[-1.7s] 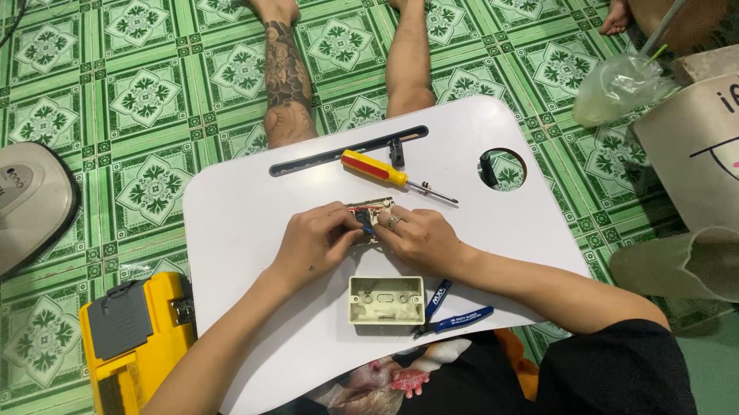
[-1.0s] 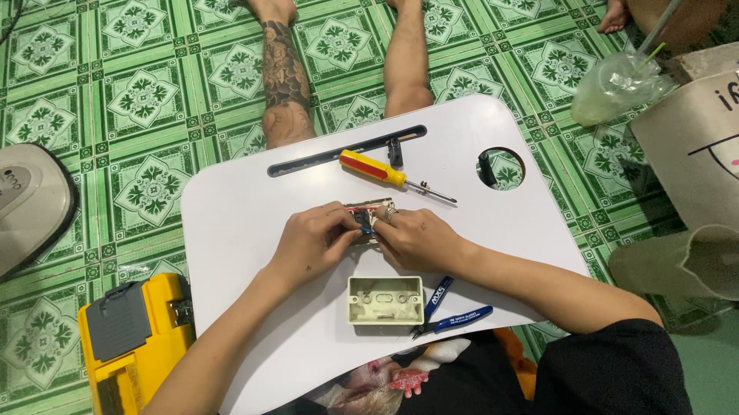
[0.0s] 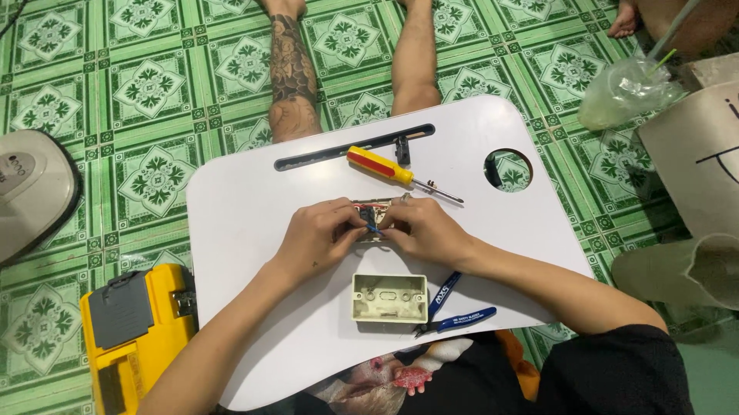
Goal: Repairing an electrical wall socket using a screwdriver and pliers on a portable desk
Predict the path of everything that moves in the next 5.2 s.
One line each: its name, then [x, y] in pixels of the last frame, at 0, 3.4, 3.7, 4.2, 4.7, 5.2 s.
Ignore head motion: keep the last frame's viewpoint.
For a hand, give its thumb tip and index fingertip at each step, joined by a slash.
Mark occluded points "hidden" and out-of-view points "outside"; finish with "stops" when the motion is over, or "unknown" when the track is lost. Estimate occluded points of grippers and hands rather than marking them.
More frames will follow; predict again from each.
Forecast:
small metal terminal clip: [431, 184] hidden [433, 184] [432, 179] [429, 187] [433, 168]
left hand: [363, 229]/[360, 227] outside/[265, 379] [341, 243]/[334, 208] [376, 252]/[379, 199] [365, 213]/[370, 183] [425, 168]/[428, 141]
right hand: [383, 232]/[384, 230] [458, 185]/[443, 181] [457, 195]/[428, 181] [434, 192]/[431, 180] [429, 185]/[430, 182] [435, 173]/[434, 169]

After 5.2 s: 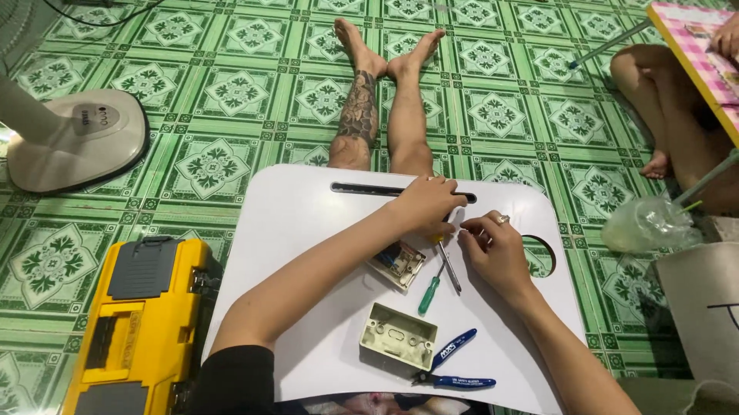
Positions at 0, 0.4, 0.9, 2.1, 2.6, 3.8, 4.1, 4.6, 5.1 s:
cream wall socket plate with red and blue wires: [395, 261] [395, 261] [395, 261] [395, 261] [395, 261] [397, 243] [404, 238] [409, 248] [406, 255]
small black plastic socket module: [447, 206] [451, 206] [411, 240] [412, 254] [414, 256] [438, 237] [425, 244] [419, 257] [417, 261]
small metal terminal clip: [461, 228] [462, 223] [451, 237] [420, 257] hidden hidden hidden hidden hidden
left hand: [452, 227]/[461, 205] [449, 221]/[462, 198] [414, 257]/[415, 223] [412, 262]/[417, 242] [416, 261]/[421, 242] [393, 263]/[396, 230] [404, 249]/[400, 235] [406, 256]/[402, 249] [401, 261]/[399, 257]
right hand: [462, 233]/[462, 228] [466, 229]/[465, 225] [453, 245]/[452, 230] [420, 267]/[422, 254] [420, 266]/[424, 257] [436, 251]/[443, 236] [427, 258]/[432, 245] [418, 264]/[424, 262] [421, 262]/[427, 264]

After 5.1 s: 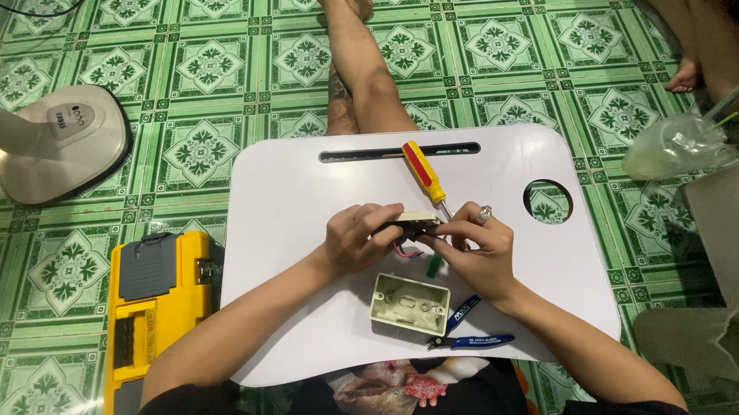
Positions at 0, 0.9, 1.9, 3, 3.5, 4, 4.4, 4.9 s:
cream wall socket plate with red and blue wires: [408, 226] [414, 241] [406, 225] [396, 225] [397, 224] stops
left hand: [403, 232]/[400, 229] [400, 245]/[397, 251] [415, 242]/[407, 222] [405, 243]/[396, 212] [403, 243]/[398, 210] [407, 247]/[404, 210] stops
right hand: [425, 231]/[432, 233] [427, 250]/[428, 257] [427, 228]/[428, 217] [448, 212]/[450, 198] [454, 215]/[452, 204] stops

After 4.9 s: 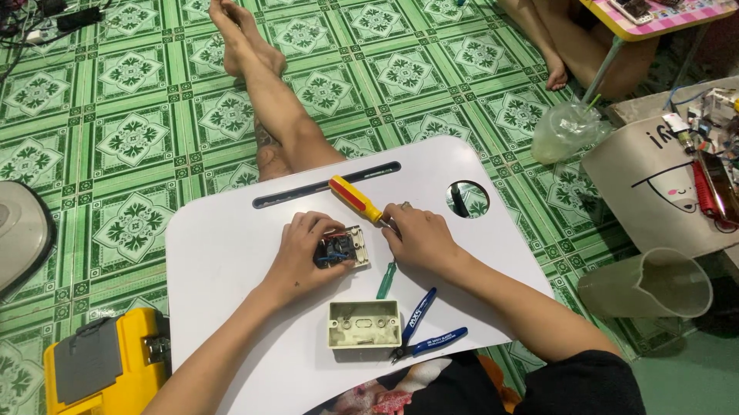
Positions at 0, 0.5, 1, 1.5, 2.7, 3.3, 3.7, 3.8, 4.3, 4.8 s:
yellow and red screwdriver: [371, 212] [372, 212] [376, 212] [407, 181] [378, 291] [394, 266] [417, 217] [416, 217] [413, 219] [408, 224]
left hand: [353, 265]/[343, 231] [353, 265]/[341, 228] [351, 269]/[346, 226] [347, 263]/[342, 222] [335, 247]/[341, 225] [336, 253]/[341, 234] [353, 278]/[351, 262] [354, 271]/[353, 259] [355, 262]/[351, 256] [352, 251]/[346, 252]
right hand: [386, 229]/[387, 221] [385, 230]/[386, 214] [391, 227]/[379, 212] [393, 209]/[388, 188] [356, 305]/[346, 305] [365, 285]/[364, 272] [386, 234]/[389, 224] [385, 233]/[388, 223] [383, 234]/[386, 225] [376, 239]/[374, 225]

